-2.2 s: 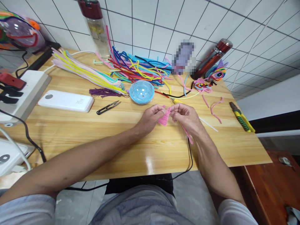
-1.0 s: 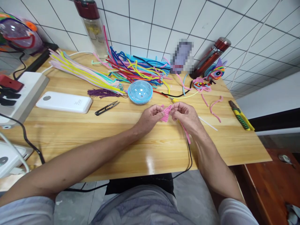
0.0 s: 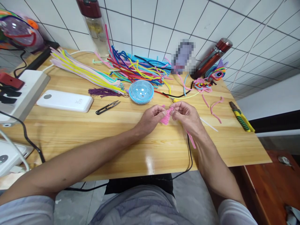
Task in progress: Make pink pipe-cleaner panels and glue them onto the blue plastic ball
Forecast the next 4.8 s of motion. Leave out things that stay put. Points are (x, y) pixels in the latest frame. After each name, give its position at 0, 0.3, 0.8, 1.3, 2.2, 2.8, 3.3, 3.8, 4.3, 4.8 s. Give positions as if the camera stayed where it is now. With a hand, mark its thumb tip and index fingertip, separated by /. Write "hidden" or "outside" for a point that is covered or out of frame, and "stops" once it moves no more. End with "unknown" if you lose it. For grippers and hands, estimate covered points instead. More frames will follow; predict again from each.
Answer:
pink pipe-cleaner panel with tail: (165, 117) (165, 117) (165, 118) (164, 117) (165, 119) (167, 122) (167, 125) (166, 123) (168, 113) (166, 111)
left hand: (169, 112)/(165, 114) (168, 112)/(165, 114) (170, 112)/(166, 114) (170, 110)/(164, 114) (171, 111)/(166, 115) (175, 115)/(171, 118) (175, 123)/(170, 126) (174, 120)/(171, 126) (174, 114)/(168, 113) (172, 112)/(167, 112)
right hand: (171, 113)/(170, 109) (170, 113)/(170, 109) (169, 114)/(169, 110) (170, 115)/(168, 111) (170, 114)/(169, 110) (173, 118)/(169, 113) (172, 125)/(169, 122) (172, 120)/(173, 121) (170, 114)/(172, 112) (169, 116)/(171, 117)

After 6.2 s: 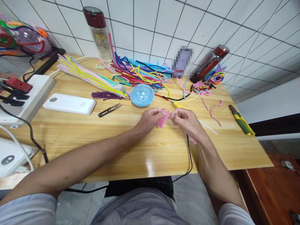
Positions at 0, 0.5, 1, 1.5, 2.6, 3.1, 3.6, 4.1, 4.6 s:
left hand: (169, 113)/(164, 118) (170, 114)/(165, 117) (170, 113)/(165, 118) (172, 113)/(166, 118) (169, 115)/(167, 117) (168, 113)/(166, 117) (170, 113)/(166, 117) (171, 113)/(166, 117) (168, 113)/(164, 111)
right hand: (172, 119)/(173, 120) (173, 118)/(172, 120) (171, 116)/(173, 119) (171, 116)/(173, 118) (167, 115)/(172, 118) (169, 116)/(170, 118) (172, 116)/(173, 119) stops

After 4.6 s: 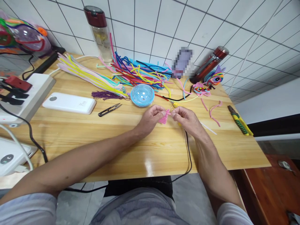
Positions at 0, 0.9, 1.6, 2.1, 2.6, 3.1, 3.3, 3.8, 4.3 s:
left hand: (168, 113)/(164, 111) (167, 119)/(164, 112) (165, 115)/(163, 115) (169, 114)/(164, 115) (168, 111)/(164, 114) (168, 112)/(164, 115) (166, 110)/(163, 113) (168, 112)/(164, 115) (171, 113)/(166, 117)

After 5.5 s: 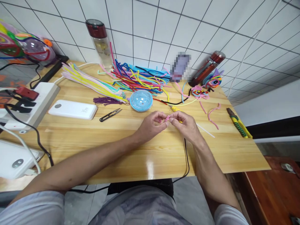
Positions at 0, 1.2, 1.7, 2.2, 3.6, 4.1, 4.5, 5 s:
pink pipe-cleaner panel with tail: (165, 119) (161, 126) (161, 122) (160, 120) (160, 123) (159, 126) (159, 127) (161, 125)
left hand: (171, 123)/(167, 120) (167, 121)/(163, 123) (167, 120)/(162, 122) (162, 120)/(163, 121) (166, 119)/(162, 122) (166, 121)/(164, 120) (166, 121)/(163, 120) (166, 119)/(163, 119)

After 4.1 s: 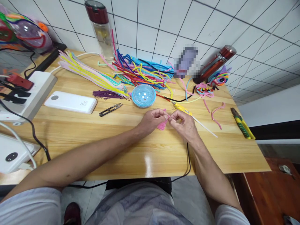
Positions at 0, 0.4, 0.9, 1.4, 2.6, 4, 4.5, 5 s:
pink pipe-cleaner panel with tail: (162, 124) (162, 124) (164, 122) (164, 125) (161, 121) (172, 142) (170, 150) (150, 102)
left hand: (170, 118)/(167, 118) (170, 119)/(166, 117) (169, 116)/(166, 116) (171, 119)/(165, 120) (164, 114)/(159, 114) (181, 134)/(174, 134) unknown
right hand: (170, 120)/(172, 122) (170, 119)/(171, 121) (172, 117)/(172, 119) (171, 117)/(171, 119) (240, 133)/(240, 133) (185, 132)/(181, 134) unknown

